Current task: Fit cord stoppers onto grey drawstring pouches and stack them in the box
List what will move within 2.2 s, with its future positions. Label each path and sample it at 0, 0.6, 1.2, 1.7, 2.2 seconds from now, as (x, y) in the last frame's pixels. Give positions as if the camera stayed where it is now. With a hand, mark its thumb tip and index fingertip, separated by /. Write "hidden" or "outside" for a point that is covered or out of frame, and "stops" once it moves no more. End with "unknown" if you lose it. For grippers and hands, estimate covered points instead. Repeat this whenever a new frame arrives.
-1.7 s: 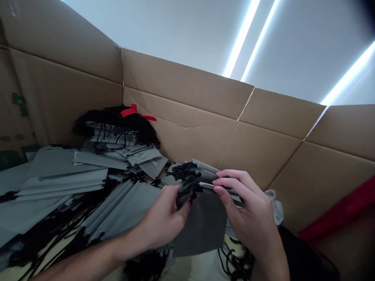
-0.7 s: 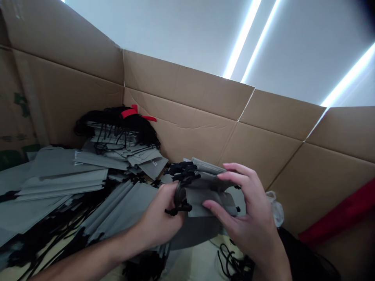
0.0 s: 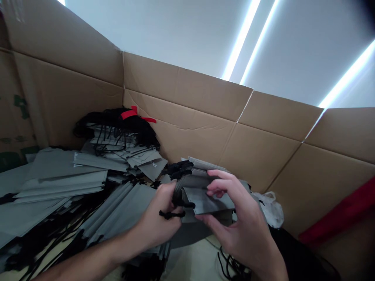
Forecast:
left hand: (176, 211)/(183, 188) (178, 208)/(185, 194) (177, 215)/(182, 185) (189, 214)/(195, 189) (188, 215)/(196, 188)
right hand: (201, 208)/(209, 194) (208, 202)/(206, 176) (208, 197)/(208, 203) (210, 193)/(211, 166) (210, 196)/(207, 181)

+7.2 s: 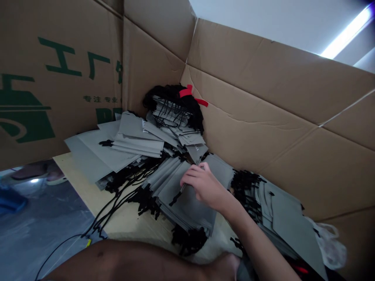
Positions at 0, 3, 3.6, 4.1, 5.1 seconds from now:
bundle of grey drawstring pouches: hidden hidden (308, 206) (266, 202) (247, 198)
single grey drawstring pouch: hidden hidden outside outside (248, 266)

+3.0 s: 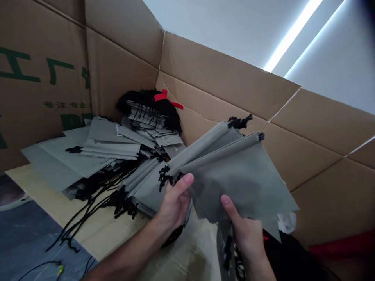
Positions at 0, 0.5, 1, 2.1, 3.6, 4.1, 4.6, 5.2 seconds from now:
bundle of grey drawstring pouches: (229, 173) (224, 175) (213, 182) (185, 176) (170, 187) (165, 183) (159, 200) (159, 200)
single grey drawstring pouch: hidden (220, 250) (234, 254) (211, 239) (206, 231) (194, 225) (182, 226) (174, 221)
left hand: (192, 171)/(193, 167) (191, 167)/(189, 162) (173, 148)/(188, 162) (175, 163)/(174, 153) (162, 166)/(161, 157) (166, 164)/(167, 154) (164, 165)/(165, 158) (162, 164)/(163, 157)

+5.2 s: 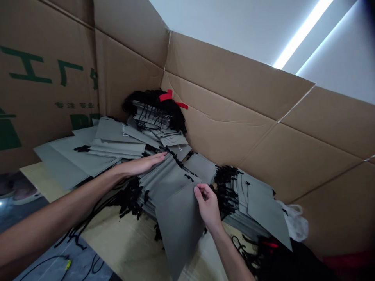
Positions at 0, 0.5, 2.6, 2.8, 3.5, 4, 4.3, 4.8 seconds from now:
single grey drawstring pouch: (179, 222) (181, 231) (170, 182) (169, 181) (169, 184) (170, 188) stops
left hand: (166, 164)/(167, 157) (166, 169)/(167, 158) (163, 167)/(168, 158) (163, 168)/(167, 157) (157, 170)/(166, 158) (160, 172)/(169, 163) (164, 166)/(167, 156) (170, 165)/(171, 155)
right hand: (194, 186)/(195, 189) (199, 190)/(197, 193) (195, 173)/(195, 177) (196, 172)/(198, 174) (198, 177)/(203, 169) (195, 181)/(201, 171) (197, 183)/(201, 170) (197, 183)/(199, 172)

